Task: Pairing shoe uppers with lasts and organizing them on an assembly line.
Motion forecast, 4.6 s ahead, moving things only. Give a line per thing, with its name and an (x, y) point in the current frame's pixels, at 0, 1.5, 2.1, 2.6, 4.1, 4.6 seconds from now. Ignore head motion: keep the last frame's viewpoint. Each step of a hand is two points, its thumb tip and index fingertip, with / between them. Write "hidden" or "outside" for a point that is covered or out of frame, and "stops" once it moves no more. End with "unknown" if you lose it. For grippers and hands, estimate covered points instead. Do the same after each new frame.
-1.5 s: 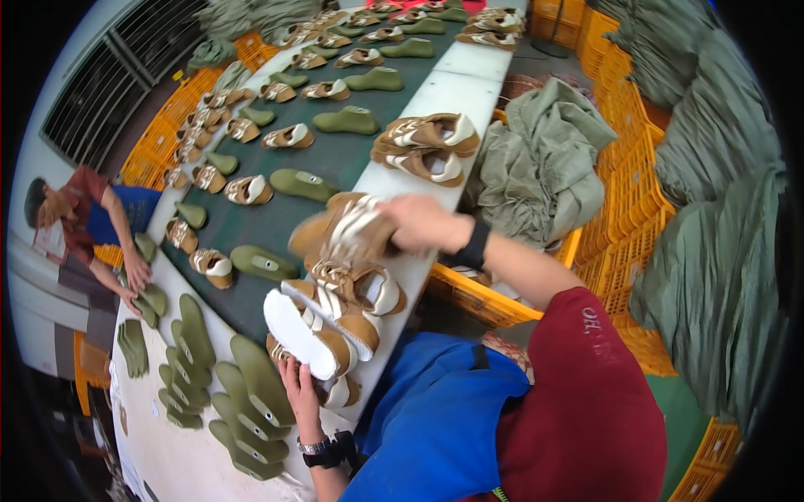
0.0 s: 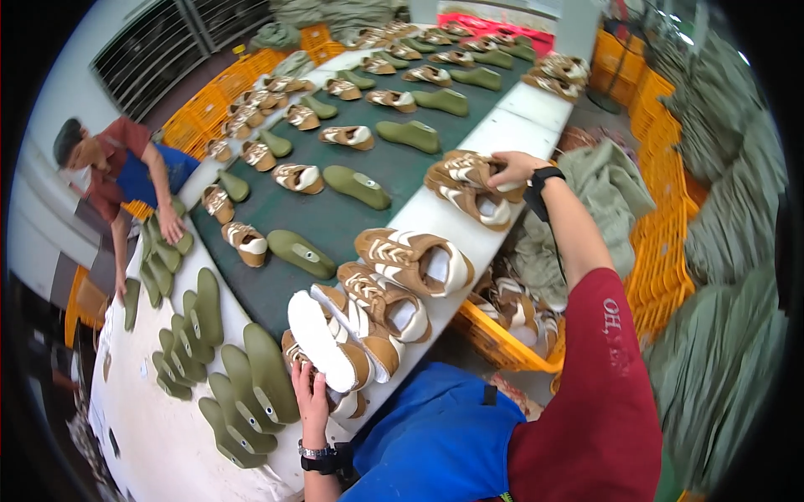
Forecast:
stack of brown and white shoe uppers: (475, 186) (457, 211) stops
left hand: (318, 376)/(308, 364) (246, 474)/(233, 478) (245, 476)/(236, 482) (246, 480)/(239, 487) unknown
right hand: (493, 184)/(494, 159) (350, 256)/(309, 241) (373, 449)/(356, 446) (357, 442)/(356, 441) (340, 431)/(346, 429) (341, 439)/(346, 436)

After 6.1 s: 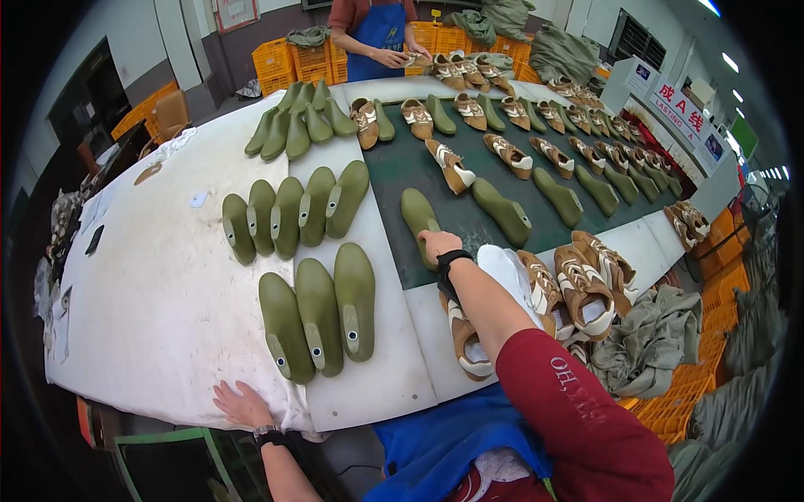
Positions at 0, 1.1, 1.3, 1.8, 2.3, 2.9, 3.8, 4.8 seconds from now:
green shoe last: (421, 223) (451, 225) stops
brown and white shoe upper: (504, 300) (504, 300) (504, 300) (494, 303) (525, 317) (699, 218) (396, 178) (407, 174)
right hand: (432, 247)/(421, 237) (553, 322)/(552, 312) (539, 335)/(530, 325) (515, 352)/(504, 339) (539, 354)/(526, 346) (746, 215)/(731, 196) (401, 186)/(398, 181) (346, 335)/(349, 322)

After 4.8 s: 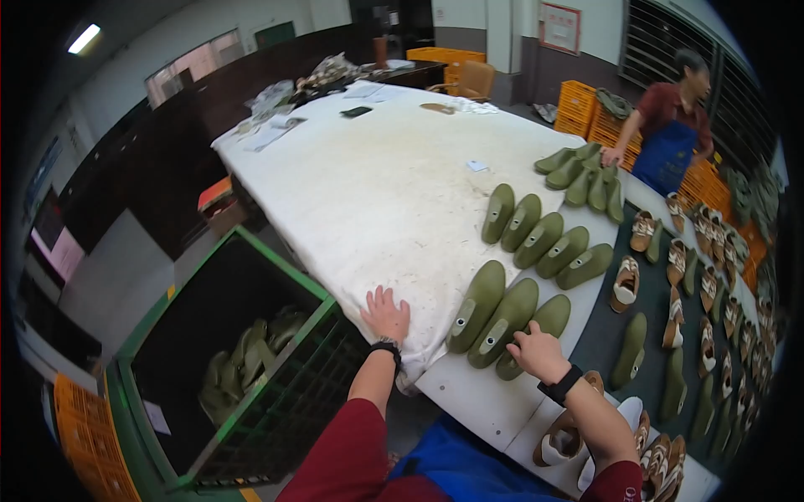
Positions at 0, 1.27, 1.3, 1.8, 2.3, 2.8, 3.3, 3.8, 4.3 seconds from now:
left hand: (403, 302)/(389, 290) (380, 298)/(380, 273) (382, 299)/(383, 273) (373, 284)/(373, 263) (369, 281)/(371, 262) (385, 297)/(381, 279) (378, 295)/(375, 275) (370, 281)/(369, 265) (388, 299)/(386, 282)
right hand: (511, 348)/(520, 343) (483, 330)/(483, 323) (485, 333)/(486, 325) (479, 338)/(485, 328) (481, 343)/(487, 335) (494, 336)/(494, 334) (492, 348)/(494, 340) (488, 336)/(493, 324) (487, 337)/(493, 326)

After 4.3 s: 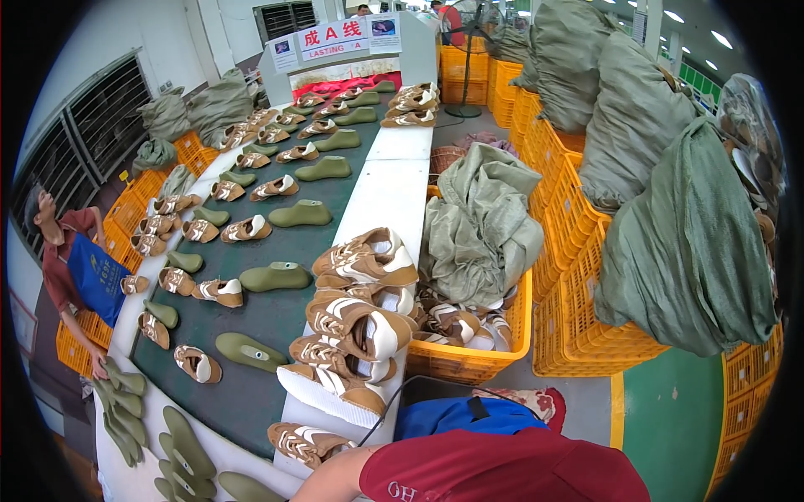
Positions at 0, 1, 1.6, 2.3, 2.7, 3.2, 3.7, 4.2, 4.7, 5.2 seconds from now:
green shoe last: (255, 498) (255, 498) (252, 490) (241, 411) (239, 409) (240, 411) (235, 412) (244, 397) stops
right hand: outside outside outside (252, 427)/(246, 426) (254, 422)/(237, 410) (248, 424)/(233, 415) (251, 436)/(228, 424) (392, 471)/(361, 475) (366, 476)/(360, 466) (366, 476)/(364, 466)

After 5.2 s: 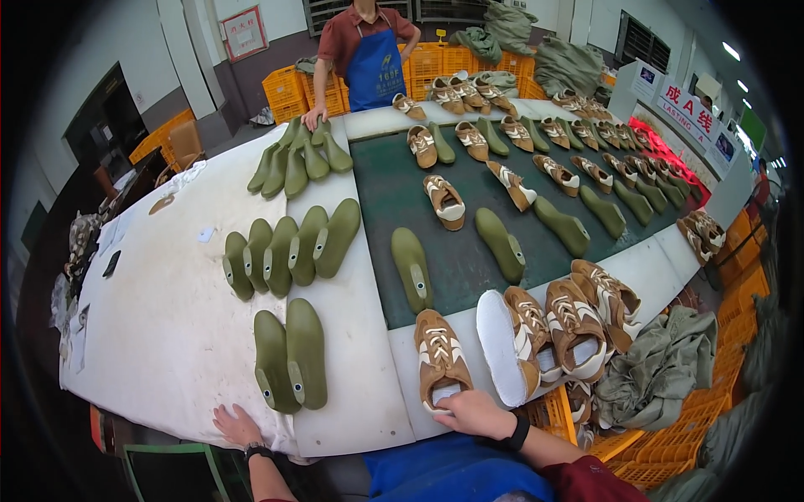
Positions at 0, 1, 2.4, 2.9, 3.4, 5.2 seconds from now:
right hand: (437, 418)/(443, 410) (439, 417)/(448, 410) (442, 419)/(451, 411) (423, 413)/(432, 408) (419, 413)/(428, 408) (433, 423)/(441, 413)

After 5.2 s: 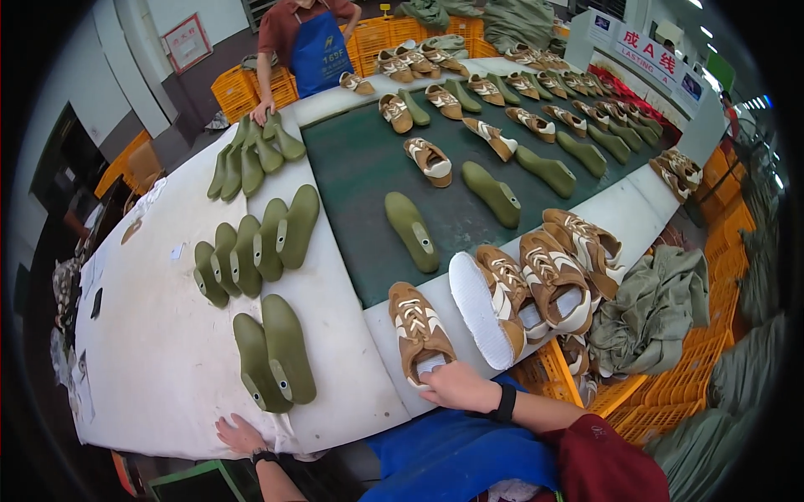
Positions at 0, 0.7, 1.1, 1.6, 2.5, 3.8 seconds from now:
brown and white shoe upper: (421, 334) (398, 181) (362, 199) (352, 184) stops
green shoe last: (288, 348) (288, 348) (288, 348) (288, 348) (338, 330) (346, 331)
green shoe last: (259, 363) (259, 363) (259, 363) (259, 363) (303, 346) (327, 330)
left hand: (233, 417)/(221, 419) (238, 416)/(225, 418) (241, 426)/(227, 427) (237, 416)/(223, 419) (311, 347)/(281, 333) (335, 343)/(315, 339)
right hand: (424, 396)/(431, 385) (399, 188)/(405, 181) (361, 211)/(358, 203) (328, 291)/(322, 284) (382, 387)/(366, 354) (585, 332)/(607, 326)

